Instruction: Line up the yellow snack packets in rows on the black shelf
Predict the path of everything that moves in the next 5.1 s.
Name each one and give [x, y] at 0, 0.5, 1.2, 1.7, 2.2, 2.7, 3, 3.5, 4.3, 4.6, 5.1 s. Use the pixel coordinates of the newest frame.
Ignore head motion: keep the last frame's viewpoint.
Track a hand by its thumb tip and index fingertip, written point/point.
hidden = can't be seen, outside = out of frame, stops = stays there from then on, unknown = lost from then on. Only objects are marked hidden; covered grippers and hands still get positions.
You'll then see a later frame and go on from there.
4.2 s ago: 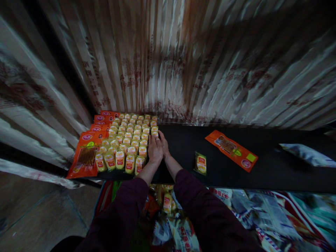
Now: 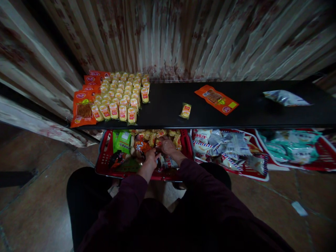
yellow snack packet with red label: [160, 143] [158, 145] [160, 145] [157, 148] [155, 150] [155, 148] [156, 148] [156, 148] [153, 146] [152, 149] [152, 150]
left hand: [156, 150]/[155, 149] [155, 150]/[153, 148] [152, 147]/[153, 145] [146, 145]/[148, 142] [148, 145]/[148, 142] [150, 146]/[150, 143] [154, 149]/[154, 145] [154, 148]/[154, 144] [154, 147]/[152, 144] [152, 147]/[150, 144] [150, 147]/[149, 145]
right hand: [160, 146]/[158, 139] [161, 143]/[160, 143] [162, 141]/[160, 142] [161, 148]/[161, 146] [157, 149]/[157, 146] [157, 147]/[155, 142] [158, 148]/[159, 140] [159, 148]/[158, 142] [158, 149]/[157, 144] stops

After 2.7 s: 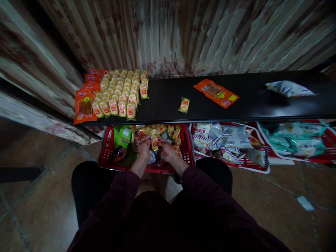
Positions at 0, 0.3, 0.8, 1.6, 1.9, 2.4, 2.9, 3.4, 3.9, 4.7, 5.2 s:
left hand: [150, 141]/[150, 137] [154, 144]/[154, 140] [154, 143]/[154, 139] [154, 142]/[152, 139] [151, 141]/[150, 140] [150, 142]/[149, 140] [152, 143]/[150, 141] [153, 144]/[151, 137] [154, 146]/[150, 139] [154, 149]/[152, 139] [151, 145]/[152, 135]

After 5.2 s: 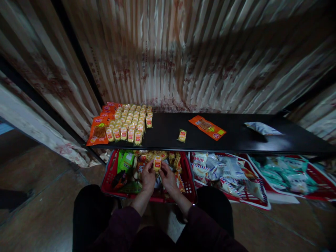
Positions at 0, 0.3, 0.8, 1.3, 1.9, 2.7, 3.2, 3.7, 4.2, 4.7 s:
yellow snack packet with red label: [157, 163] [157, 157] [154, 144] [152, 135] [151, 128] [150, 125] stops
left hand: [153, 170]/[154, 161] [153, 165]/[154, 156] [150, 152]/[151, 146] [148, 143]/[149, 137] [151, 135]/[151, 128] [152, 129]/[151, 125] [151, 129]/[150, 125] [151, 129]/[151, 125] [151, 127]/[151, 123] [152, 126]/[152, 122]
right hand: [160, 170]/[159, 163] [160, 165]/[159, 157] [156, 151]/[156, 144] [154, 141]/[154, 135] [152, 133]/[152, 128] [153, 131]/[152, 125] [153, 131]/[151, 126] [152, 130]/[151, 125] stops

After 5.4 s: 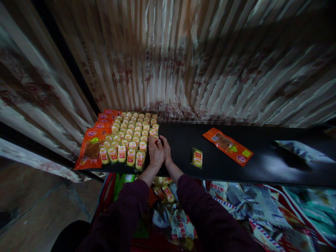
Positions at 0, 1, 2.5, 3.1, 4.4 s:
left hand: [158, 142]/[154, 135] [157, 144]/[153, 135] [158, 154]/[154, 144] [155, 152]/[154, 142] [159, 173]/[161, 159]
right hand: [158, 142]/[159, 137] [161, 129]/[157, 127] [164, 142]/[159, 140] [161, 143]/[156, 140] [165, 162]/[158, 157]

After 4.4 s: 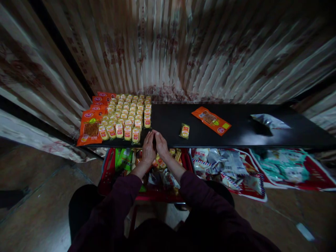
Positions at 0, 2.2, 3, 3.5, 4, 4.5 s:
right hand: [158, 133]/[152, 131] [157, 163]/[155, 160] [158, 164]/[156, 160] [161, 165]/[159, 161] [162, 167]/[160, 160] [161, 169]/[159, 158]

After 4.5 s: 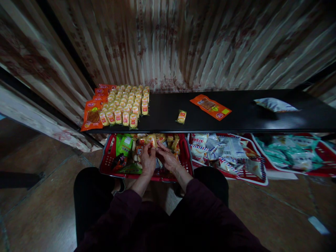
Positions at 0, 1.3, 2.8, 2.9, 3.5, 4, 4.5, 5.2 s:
yellow snack packet with red label: [153, 143] [151, 146] [152, 142] [153, 142] [153, 143] [152, 138] [148, 121] [147, 113]
left hand: [152, 148]/[151, 143] [149, 145]/[149, 144] [153, 147]/[151, 144] [153, 147]/[151, 144] [153, 151]/[152, 144] [151, 146]/[151, 139] [147, 130]/[147, 122] [144, 123]/[146, 116]
right hand: [156, 150]/[155, 141] [156, 149]/[154, 143] [157, 148]/[155, 143] [157, 148]/[155, 143] [154, 150]/[154, 143] [153, 144]/[153, 137] [149, 126]/[149, 120] [149, 119]/[149, 114]

